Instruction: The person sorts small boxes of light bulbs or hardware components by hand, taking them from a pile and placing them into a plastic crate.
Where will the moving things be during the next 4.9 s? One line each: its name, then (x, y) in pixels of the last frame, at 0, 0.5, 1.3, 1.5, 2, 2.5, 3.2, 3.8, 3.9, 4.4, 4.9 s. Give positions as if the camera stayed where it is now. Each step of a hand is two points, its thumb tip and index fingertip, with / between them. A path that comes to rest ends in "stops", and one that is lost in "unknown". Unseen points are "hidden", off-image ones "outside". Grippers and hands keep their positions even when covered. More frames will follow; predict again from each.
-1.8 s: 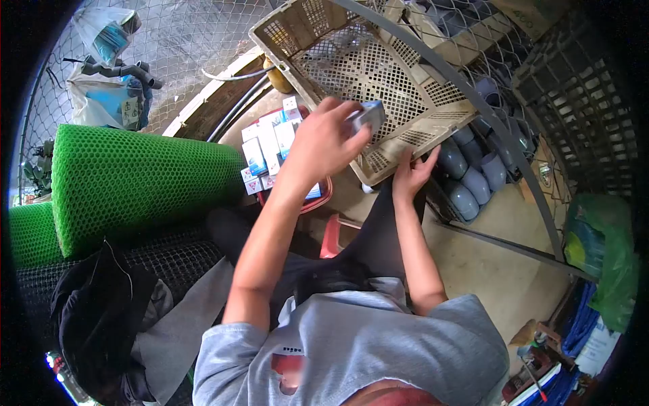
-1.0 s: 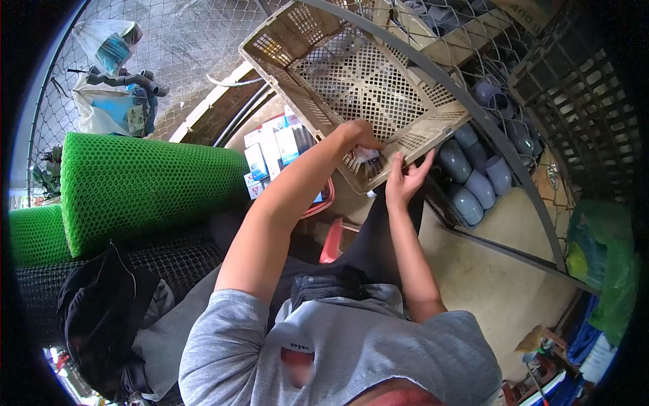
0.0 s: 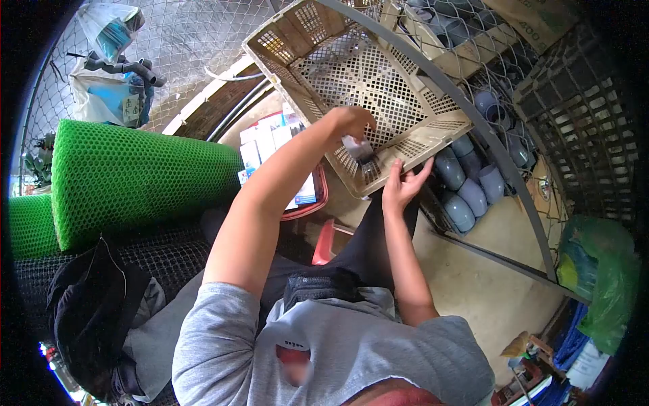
beige plastic crate: (357, 91) (350, 94) (338, 98) (335, 96) (345, 96) (344, 96) (341, 98) (334, 94) (335, 93) (339, 92) (343, 93)
small white and blue box: hidden hidden (263, 140) (266, 136) (240, 136) (371, 136) stops
small white and blue box: hidden hidden hidden hidden hidden hidden (265, 136) (265, 136) (265, 131) (217, 119) (387, 124)
left hand: (361, 142)/(372, 132) (360, 147)/(354, 144) (290, 171)/(275, 148) (297, 162)/(285, 124) (264, 143)/(210, 129) (385, 137)/(362, 109) (253, 136)/(251, 131) (283, 157)/(263, 122) (280, 161)/(267, 123) (240, 114)/(193, 119) (399, 118)/(366, 82)

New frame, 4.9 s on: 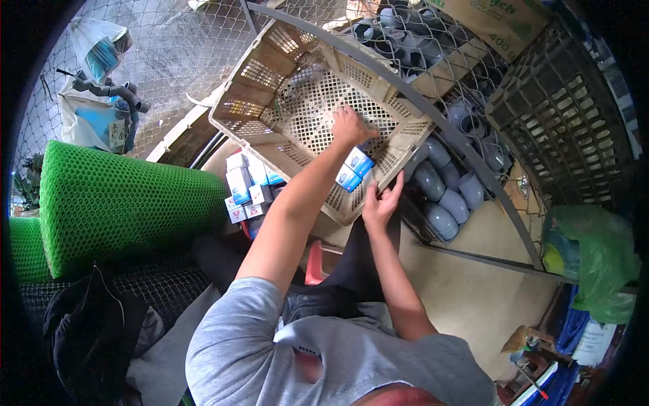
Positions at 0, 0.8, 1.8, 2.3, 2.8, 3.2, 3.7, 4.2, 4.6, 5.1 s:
small white and blue box: (239, 186) (236, 179) (354, 104) (372, 120) (371, 119) (372, 121) (380, 130) stops
left hand: (376, 137)/(344, 104) (229, 164)/(213, 155) (357, 89)/(341, 92) (364, 120)/(351, 106) (366, 118)/(354, 99) (363, 116)/(356, 103) (368, 122)/(366, 119) (307, 140)/(310, 133) (240, 182)/(223, 169) (250, 178)/(227, 161)

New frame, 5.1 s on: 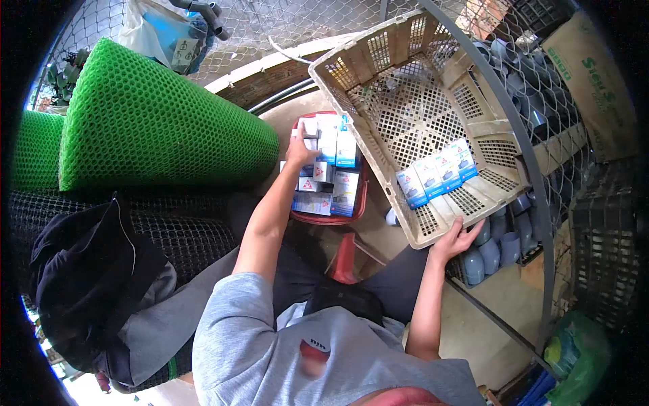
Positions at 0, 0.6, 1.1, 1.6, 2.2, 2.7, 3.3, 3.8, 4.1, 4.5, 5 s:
beige plastic crate: (418, 122) (421, 124) (423, 124) (429, 129) stops
small white and blue box: hidden (330, 129) (325, 121) (371, 102) (489, 154) (493, 162) (491, 160) (489, 156) (488, 158) stops
small white and blue box: hidden hidden (311, 126) (362, 122) (483, 161) (428, 155) (403, 145) stops
left hand: (318, 151)/(299, 124) (334, 171)/(347, 137) (337, 139)/(330, 102) (385, 144)/(331, 93) (479, 178)/(477, 138) (440, 157)/(425, 127) (479, 149)/(475, 131) (477, 146)/(475, 131) (471, 160)/(472, 138) (482, 158)/(471, 142) (485, 151)/(470, 153)

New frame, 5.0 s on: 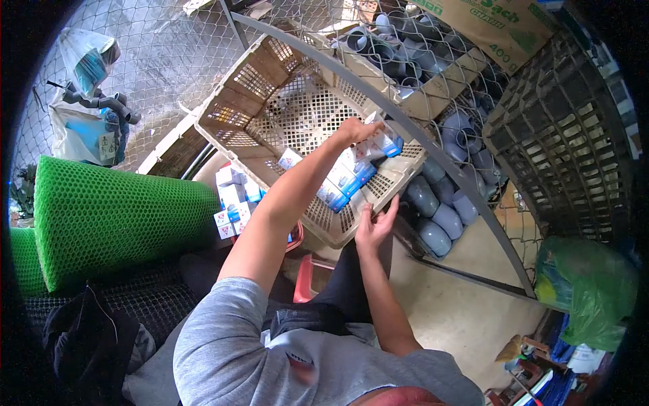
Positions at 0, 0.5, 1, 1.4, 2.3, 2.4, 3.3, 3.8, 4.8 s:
small white and blue box: (359, 167) (359, 167) (359, 167) (359, 167) (359, 167) (359, 167) (359, 166) (364, 154) (363, 159)
left hand: (379, 128)/(369, 136) (385, 118)/(372, 133) (387, 129)/(366, 116) (392, 144)/(367, 119) (355, 120)/(353, 122) (359, 119)/(353, 128) (358, 163)/(342, 148) (353, 134)/(348, 144) (341, 162)/(328, 162)

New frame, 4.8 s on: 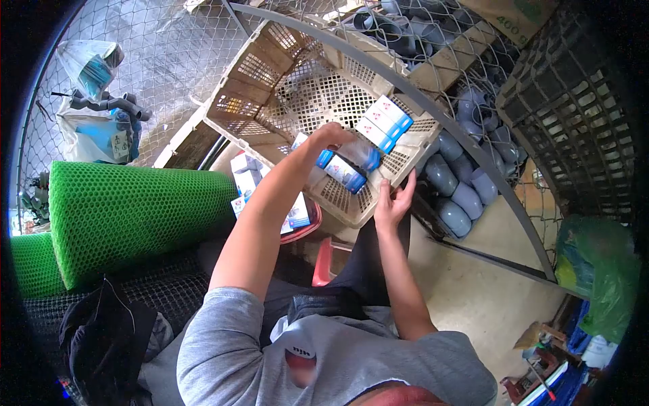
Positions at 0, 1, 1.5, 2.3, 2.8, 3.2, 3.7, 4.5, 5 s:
small white and blue box: (346, 174) (348, 177) (349, 169) (360, 162) (344, 176) stops
small white and blue box: (312, 150) (312, 150) (312, 150) (312, 150) (313, 159) (318, 156) (327, 137) (354, 164) (357, 169)
left hand: (355, 142)/(342, 143) (337, 180)/(339, 162) (345, 156)/(340, 143) (349, 162)/(338, 152) (326, 169)/(317, 141) (327, 166)/(319, 143) (314, 140)/(328, 123) (338, 161)/(352, 154) (356, 167)/(353, 156)

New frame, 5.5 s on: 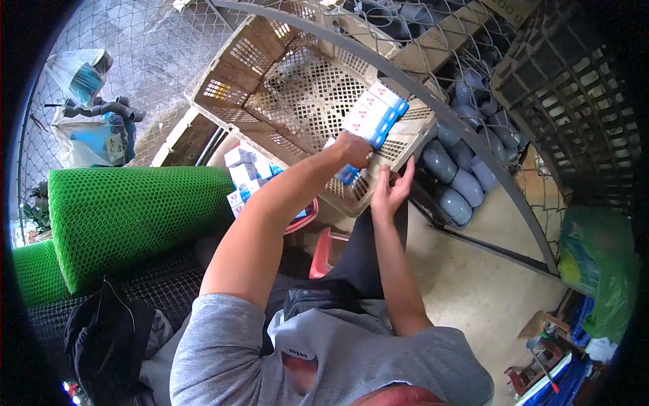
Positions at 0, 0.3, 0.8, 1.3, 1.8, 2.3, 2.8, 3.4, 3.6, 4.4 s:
small white and blue box: hidden hidden hidden (250, 201) (236, 172) (334, 110) (350, 130) (357, 145) (358, 146) (352, 147)
left hand: (362, 164)/(365, 157) (362, 158)/(368, 153) (282, 107)/(297, 92) (261, 197)/(254, 176) (212, 177)/(214, 170) (329, 98)/(312, 87) (343, 120)/(325, 107) (346, 135)/(337, 119) (344, 141)/(340, 136) (315, 111)/(309, 91)

